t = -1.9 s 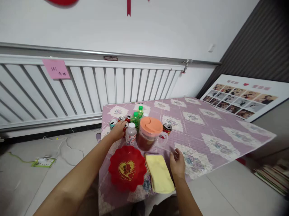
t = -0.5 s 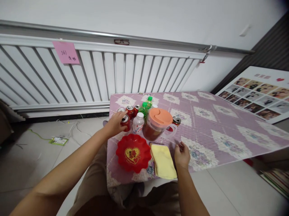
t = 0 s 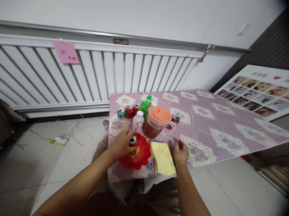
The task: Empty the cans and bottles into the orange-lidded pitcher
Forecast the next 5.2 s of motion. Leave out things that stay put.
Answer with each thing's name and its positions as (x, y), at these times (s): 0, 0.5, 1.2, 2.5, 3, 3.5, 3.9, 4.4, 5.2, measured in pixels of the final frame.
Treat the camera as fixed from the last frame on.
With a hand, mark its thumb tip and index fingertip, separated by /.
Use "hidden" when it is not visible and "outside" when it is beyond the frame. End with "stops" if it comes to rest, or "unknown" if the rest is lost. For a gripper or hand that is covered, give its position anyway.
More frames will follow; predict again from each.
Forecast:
red drink can: (133, 142) (133, 144) (133, 144) (133, 142) (132, 143) (132, 143) (132, 143) (133, 143) (135, 135)
clear pitcher with orange lid: (156, 123) (156, 123) (156, 123) (159, 119) (168, 133) (172, 140) (175, 145) (171, 145) (166, 144)
left hand: (134, 147)/(136, 131) (134, 152)/(135, 132) (134, 149)/(134, 134) (134, 149)/(133, 134) (133, 149)/(133, 136) (133, 150)/(133, 135) (133, 150)/(132, 135) (134, 150)/(133, 135) (137, 141)/(134, 127)
right hand: (176, 142)/(177, 140) (176, 142)/(177, 140) (178, 136)/(176, 134) (175, 116)/(176, 124) (193, 128)/(193, 136) unknown

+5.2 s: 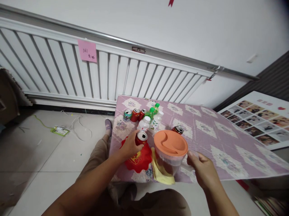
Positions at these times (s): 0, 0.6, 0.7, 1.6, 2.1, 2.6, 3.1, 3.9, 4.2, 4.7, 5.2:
red drink can: (141, 139) (140, 138) (140, 138) (137, 138) (136, 138) (135, 138) (134, 138) stops
clear pitcher with orange lid: (170, 153) (166, 150) (166, 150) (161, 148) (159, 147) (157, 147) stops
left hand: (142, 145)/(141, 131) (140, 144)/(140, 130) (140, 144)/(140, 130) (137, 144)/(137, 130) (136, 144)/(135, 130) (135, 144)/(135, 130) (134, 144)/(134, 130) (134, 145)/(133, 131) stops
right hand: (185, 150)/(190, 162) (179, 146)/(185, 158) (179, 145)/(185, 157) (171, 142)/(180, 154) (167, 141)/(176, 152) (165, 141)/(173, 151) (163, 141)/(167, 148) (162, 141)/(167, 148) stops

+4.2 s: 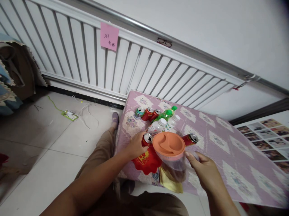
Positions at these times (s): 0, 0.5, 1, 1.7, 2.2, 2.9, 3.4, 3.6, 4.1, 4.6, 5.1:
right hand: (183, 151)/(188, 161) (182, 151)/(185, 159) (182, 152)/(187, 161) (182, 151)/(186, 160) stops

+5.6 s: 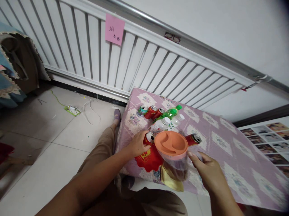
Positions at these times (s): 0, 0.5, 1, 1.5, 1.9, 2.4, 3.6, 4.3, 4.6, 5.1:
right hand: (186, 152)/(190, 160) (186, 152)/(188, 158) (185, 152)/(187, 158) (186, 152)/(186, 156) (186, 152)/(187, 157) (185, 152)/(187, 158) (185, 152)/(186, 156) stops

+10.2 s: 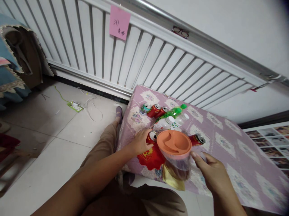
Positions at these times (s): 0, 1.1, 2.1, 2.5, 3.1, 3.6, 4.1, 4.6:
right hand: (190, 152)/(190, 156) (189, 152)/(191, 158) (190, 152)/(191, 158) (190, 152)/(191, 157) (189, 152)/(192, 159) (189, 152)/(192, 160) (189, 152)/(195, 162) (189, 152)/(195, 162)

